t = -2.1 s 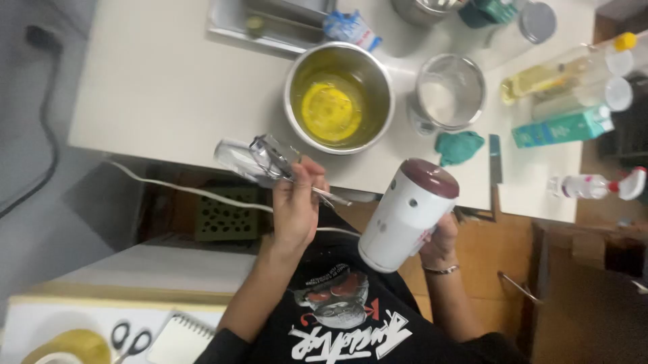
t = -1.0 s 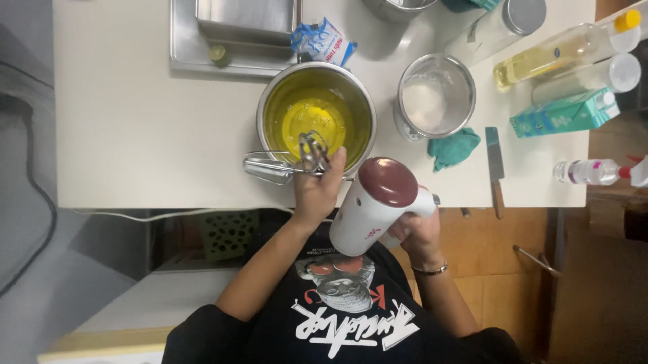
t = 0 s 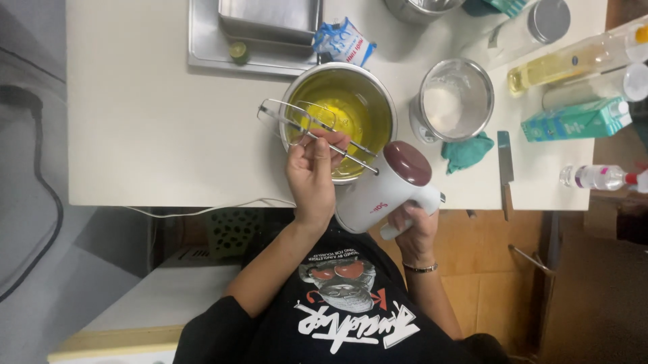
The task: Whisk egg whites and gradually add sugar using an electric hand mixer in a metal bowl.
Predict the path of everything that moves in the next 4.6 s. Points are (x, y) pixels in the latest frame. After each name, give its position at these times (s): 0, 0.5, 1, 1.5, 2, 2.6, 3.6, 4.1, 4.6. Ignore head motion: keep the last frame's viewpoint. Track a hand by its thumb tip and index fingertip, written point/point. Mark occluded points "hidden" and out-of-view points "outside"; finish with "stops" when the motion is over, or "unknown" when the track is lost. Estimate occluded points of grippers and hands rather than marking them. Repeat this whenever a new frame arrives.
white and maroon electric hand mixer: (389, 189) (408, 203) (417, 196) (454, 182) (374, 154) (360, 155) (378, 134) (363, 151) (346, 170)
metal wire beater: (330, 126) (359, 133) (364, 122) (390, 125) hidden hidden hidden hidden hidden
metal wire beater: (307, 131) (341, 144) (358, 136) (385, 135) hidden hidden hidden hidden hidden
left hand: (321, 142)/(325, 133) (367, 168)/(370, 168) (276, 247)/(256, 239) (176, 223)/(190, 194) (289, 153)/(298, 151) (275, 150)/(282, 152) (304, 303)/(299, 293) (327, 337)/(325, 338) outside
right hand: (409, 206)/(408, 196) (422, 225)/(434, 206) (437, 220)/(434, 211) (469, 205)/(478, 177) (406, 161)/(385, 128) (373, 164)/(369, 128) (398, 122)/(384, 117) unknown

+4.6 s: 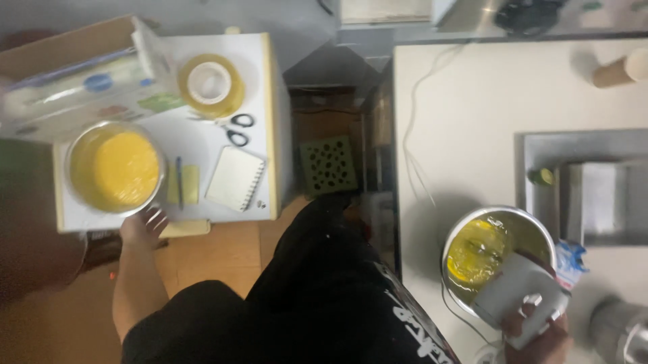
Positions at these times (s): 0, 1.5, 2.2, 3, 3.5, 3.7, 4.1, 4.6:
white and maroon electric hand mixer: (519, 297) (536, 338) (555, 324) (522, 339) (517, 331) (517, 330) (528, 322) (535, 312)
left hand: (141, 208)/(154, 206) (449, 241)/(448, 234) (467, 227)/(463, 228) (479, 225)/(465, 226) (482, 227)/(464, 224) (483, 227)/(466, 223) (444, 219)/(448, 212) (435, 221)/(445, 214)
right hand: (522, 315)/(536, 296) outside/(555, 343) (562, 360)/(578, 332) outside/(533, 353) outside/(524, 345) outside/(527, 344) (531, 359)/(543, 334) (540, 347)/(552, 322)

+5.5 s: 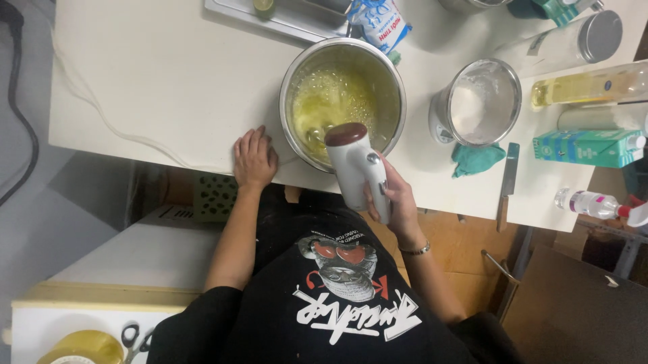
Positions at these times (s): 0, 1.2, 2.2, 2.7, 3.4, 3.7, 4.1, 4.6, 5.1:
white and maroon electric hand mixer: (356, 167) (366, 140) (390, 157) (373, 134) (354, 158) (372, 174) (391, 167) (378, 126) (356, 136)
right hand: (386, 187)/(372, 151) (392, 163)/(382, 122) (401, 183)/(407, 143) (380, 158)/(390, 115) (367, 184)/(371, 139) (383, 201)/(387, 158) (400, 192)/(409, 154) (386, 148)/(394, 111) (371, 160)/(377, 117)

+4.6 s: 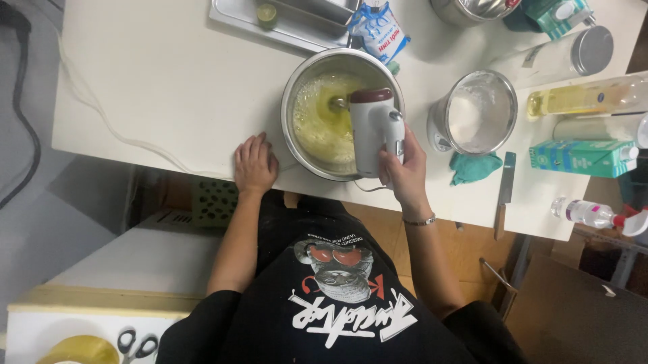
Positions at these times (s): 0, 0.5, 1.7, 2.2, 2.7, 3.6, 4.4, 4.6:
white and maroon electric hand mixer: (376, 132) (354, 142) (385, 167) (384, 166) (384, 165) (370, 151) (358, 132) (356, 134)
right hand: (383, 153)/(391, 118) (368, 165)/(375, 124) (413, 184)/(404, 155) (412, 184)/(404, 155) (410, 182)/(402, 154) (398, 164)/(389, 135) (385, 145)/(378, 113) (385, 147)/(376, 115)

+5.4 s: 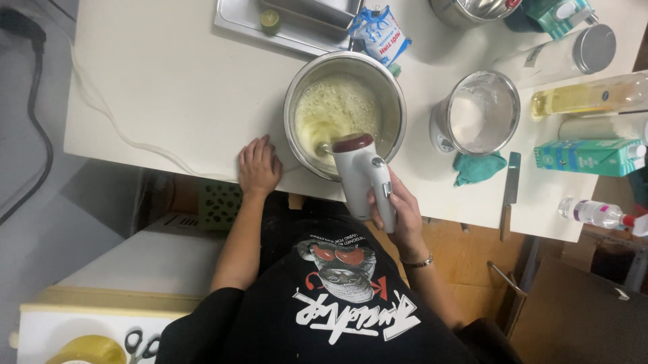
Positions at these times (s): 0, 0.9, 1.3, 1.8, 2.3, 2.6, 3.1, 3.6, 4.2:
white and maroon electric hand mixer: (361, 176) (395, 156) (381, 132) (356, 145) (366, 175) (381, 176) (382, 143) (363, 130) (358, 167)
right hand: (393, 193)/(380, 162) (423, 169)/(412, 142) (407, 145)/(398, 116) (385, 160)/(375, 128) (395, 192)/(383, 159) (411, 193)/(398, 162) (410, 158)/(400, 128) (390, 143)/(384, 111) (387, 182)/(375, 150)

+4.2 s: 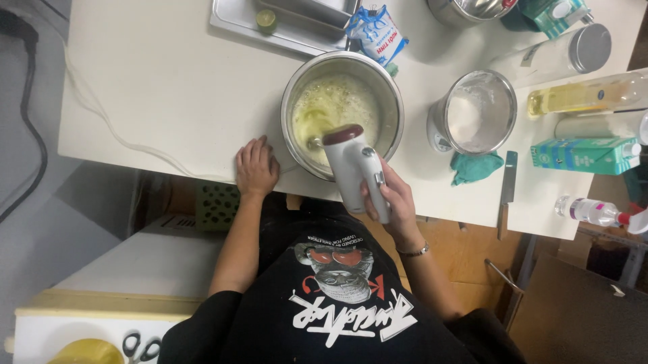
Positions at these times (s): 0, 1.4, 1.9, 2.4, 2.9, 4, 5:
white and maroon electric hand mixer: (354, 169) (354, 131) (353, 167) (385, 175) (384, 138) (355, 164) (380, 153)
right hand: (384, 184)/(371, 152) (385, 143)/(374, 110) (383, 184)/(367, 151) (415, 189)/(402, 159) (411, 150)/(402, 122) (381, 178)/(369, 147) (408, 162)/(393, 138)

